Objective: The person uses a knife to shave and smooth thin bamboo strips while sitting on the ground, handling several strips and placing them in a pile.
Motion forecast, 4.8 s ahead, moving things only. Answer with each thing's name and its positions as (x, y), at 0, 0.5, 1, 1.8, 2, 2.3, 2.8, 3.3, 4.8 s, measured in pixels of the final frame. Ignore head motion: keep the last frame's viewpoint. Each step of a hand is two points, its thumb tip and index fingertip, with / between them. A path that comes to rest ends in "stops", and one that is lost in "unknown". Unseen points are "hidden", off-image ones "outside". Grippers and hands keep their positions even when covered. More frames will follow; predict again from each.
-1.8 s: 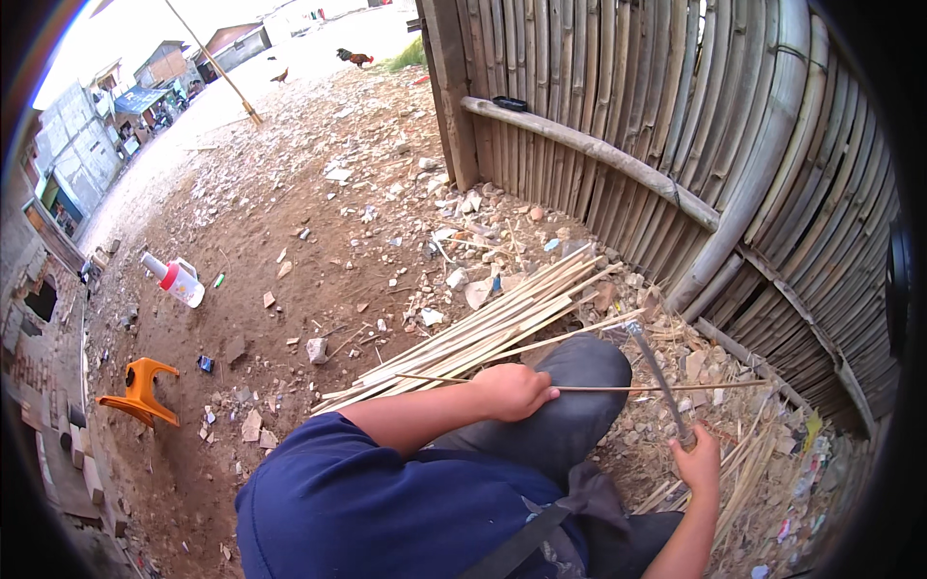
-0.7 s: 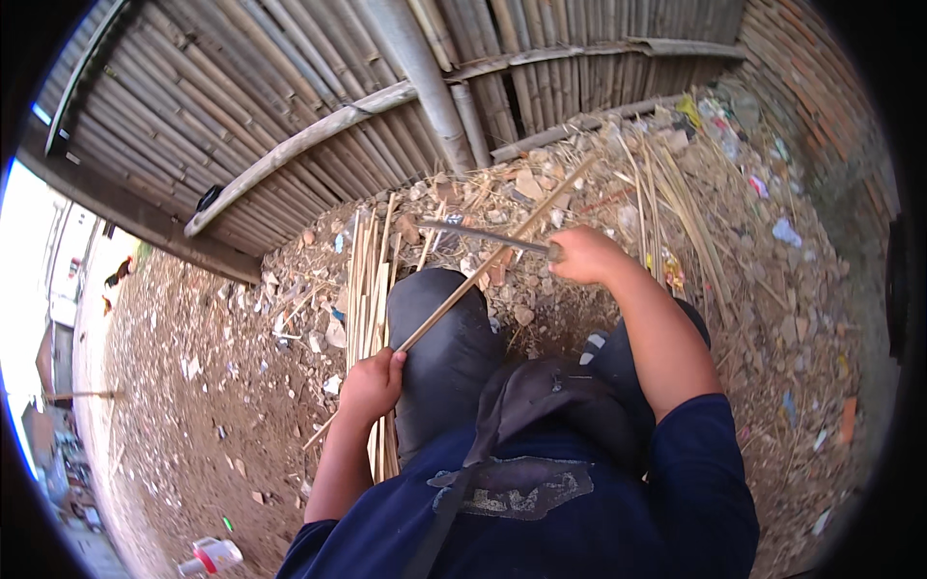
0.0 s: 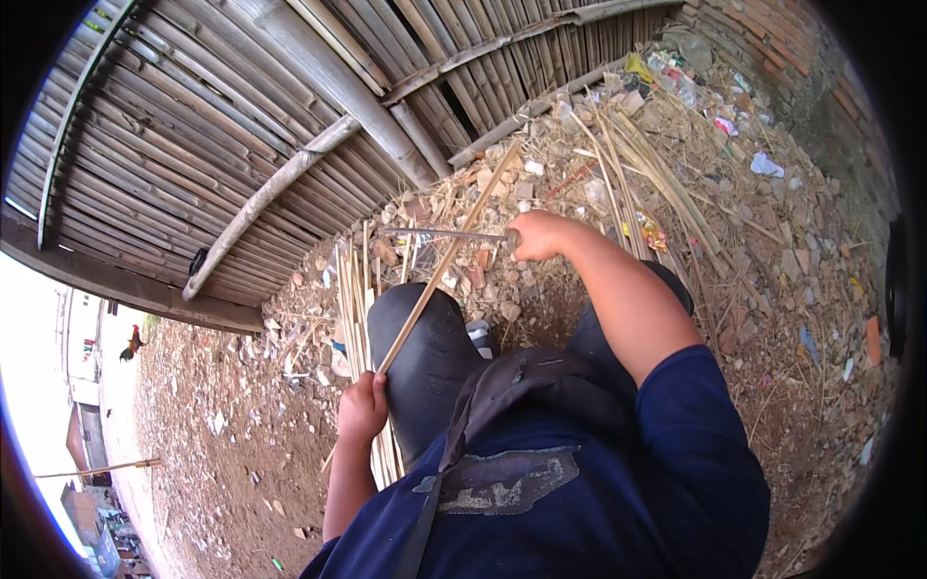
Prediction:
long knife with wooden handle: (449, 233) (452, 214) (465, 186) (482, 135) (486, 133) (442, 231) (453, 237) (449, 223) (437, 225)
thin bamboo strip: (432, 285) (428, 289) (428, 294) (406, 301) (408, 299) (429, 276) (437, 288) (437, 297) (434, 282)
left hand: (380, 376)/(374, 387) (383, 386)/(379, 397) (377, 393)/(372, 404) (363, 417)/(362, 430) (366, 410)/(368, 422) (384, 392)/(385, 408) (397, 387)/(388, 401) (386, 386)/(380, 399) (386, 384)/(386, 399)
right hand: (518, 260)/(513, 239) (520, 241)/(519, 230) (524, 227)/(529, 215) (531, 194)/(538, 186) (534, 193)/(543, 184) (510, 254)/(514, 235) (513, 262)/(523, 236) (517, 248)/(514, 237) (506, 252)/(510, 235)

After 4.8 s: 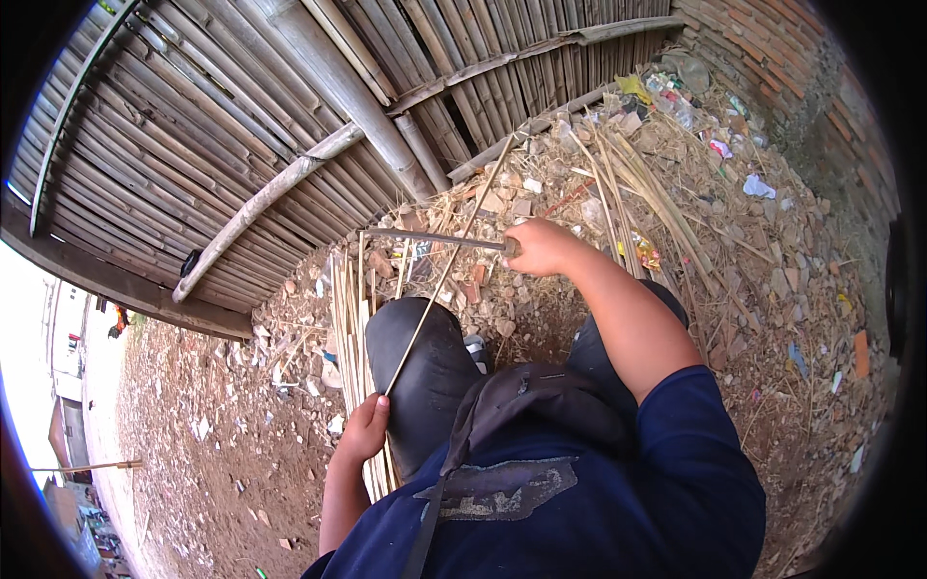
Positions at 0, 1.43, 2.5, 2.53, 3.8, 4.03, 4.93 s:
long knife with wooden handle: (440, 239) (458, 223) (439, 247) (432, 260) (466, 219) (428, 260) (467, 208)
right hand: (508, 268)/(512, 251) (513, 259)/(520, 243) (504, 274)/(510, 260) (502, 279)/(507, 264) (518, 252)/(524, 242) (502, 277)/(506, 266) (519, 247)/(522, 232)

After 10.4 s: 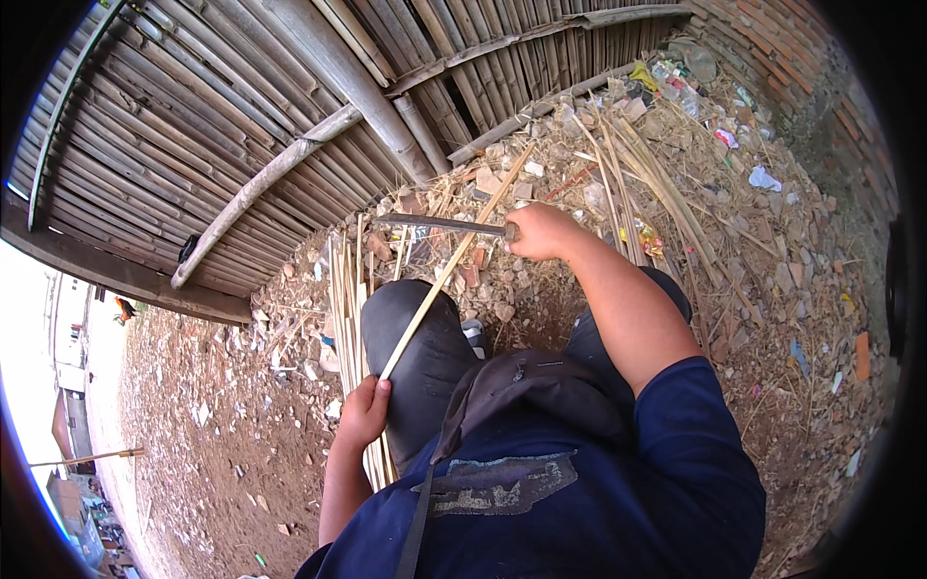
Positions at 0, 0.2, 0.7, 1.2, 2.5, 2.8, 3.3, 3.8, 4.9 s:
long knife with wooden handle: (443, 223) (444, 222) (444, 223) (451, 216) (426, 269) (461, 200) (509, 145) (548, 102) (728, 276)
thin bamboo strip: (437, 285) (438, 284) (437, 286) (434, 287) (436, 279) (436, 275) (438, 283) (327, 305) hidden
left hand: (386, 380)/(380, 396) (386, 380)/(380, 397) (386, 381)/(379, 396) (386, 382)/(379, 395) (376, 378)/(379, 402) (377, 376)/(380, 397) (384, 376)/(383, 391) (333, 394)/(336, 406) (422, 442)/(385, 431)
right hand: (512, 251)/(512, 229) (513, 250)/(513, 230) (512, 251)/(512, 229) (525, 242)/(525, 220) (499, 280)/(503, 261) (508, 241)/(518, 231) (537, 201)/(550, 189) (567, 169)/(583, 168) (706, 309)/(716, 315)

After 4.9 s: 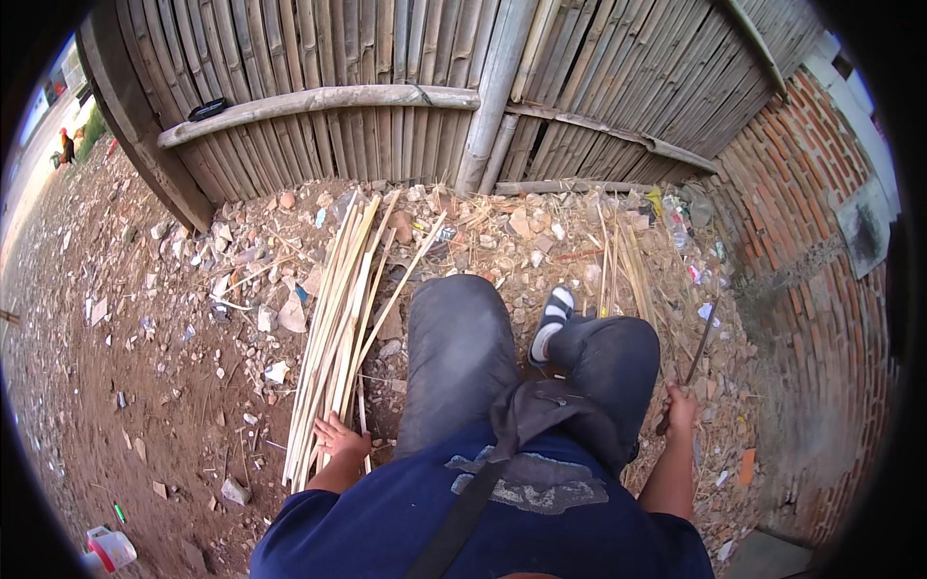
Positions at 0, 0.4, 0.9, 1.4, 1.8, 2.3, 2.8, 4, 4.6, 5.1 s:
long knife with wooden handle: (692, 366) (638, 395) (603, 401) (579, 403) (580, 405) (612, 415) (644, 387) (630, 284) (629, 266) (658, 261)
thin bamboo strip: hidden hidden hidden hidden hidden (608, 392) (650, 355) (594, 315) (551, 268) (542, 247)
left hand: (367, 437)/(327, 413) (351, 429)/(318, 410) (300, 407)/(281, 389) (311, 420)/(294, 402) (325, 425)/(311, 410) (343, 424)/(330, 413) (335, 381)/(327, 374) (505, 309)/(513, 268) (413, 364)/(392, 371) (423, 344)/(413, 358)
right hand: (671, 384)/(675, 390) (629, 417)/(632, 421) (591, 434)/(595, 435) (562, 442)/(570, 442) (563, 447)/(566, 442) (592, 438)/(597, 436) (629, 401)/(634, 397) (649, 350)/(655, 332) (655, 339)/(667, 316) (669, 334)/(679, 315)

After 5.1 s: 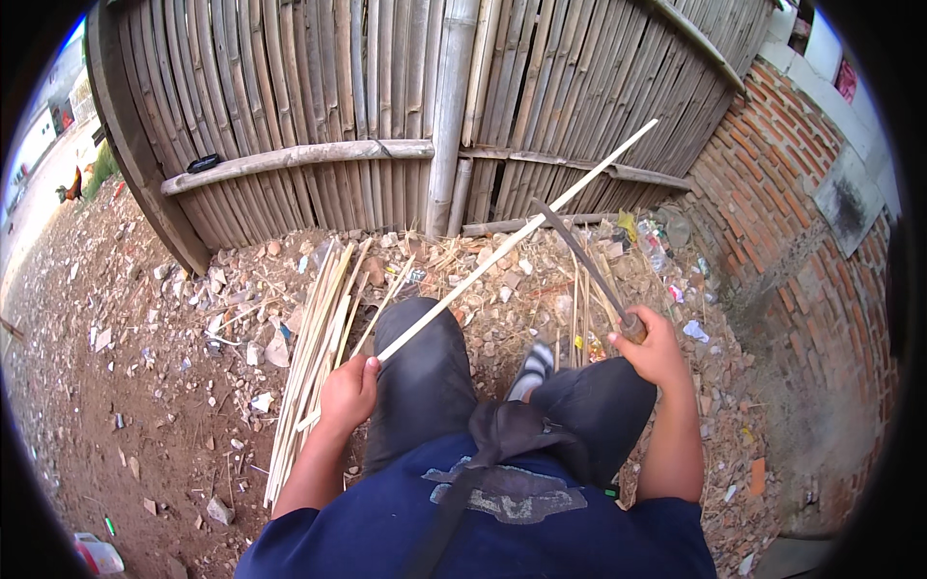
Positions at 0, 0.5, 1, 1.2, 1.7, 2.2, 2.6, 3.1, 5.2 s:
long knife with wooden handle: (591, 268) (467, 281) (461, 303) (461, 303) (442, 323) (444, 326) (460, 297) (451, 319) (466, 285)
thin bamboo strip: (479, 271) (469, 294) (475, 290) (470, 293) (465, 306) (464, 305) (468, 298) (474, 295) (458, 303)
left hand: (374, 360)/(369, 375) (372, 375)/(362, 392) (363, 385)/(354, 403) (364, 387)/(353, 404) (372, 387)/(360, 402) (374, 386)/(361, 402) (383, 380)/(366, 394) (377, 380)/(359, 393) (379, 374)/(363, 387)
right hand: (612, 337)/(623, 318) (523, 313)/(523, 296) (521, 334)/(516, 319) (515, 331)/(514, 320) (510, 341)/(500, 329) (509, 338)/(501, 332) (517, 327)/(514, 313) (504, 337)/(506, 324) (525, 311)/(521, 300)

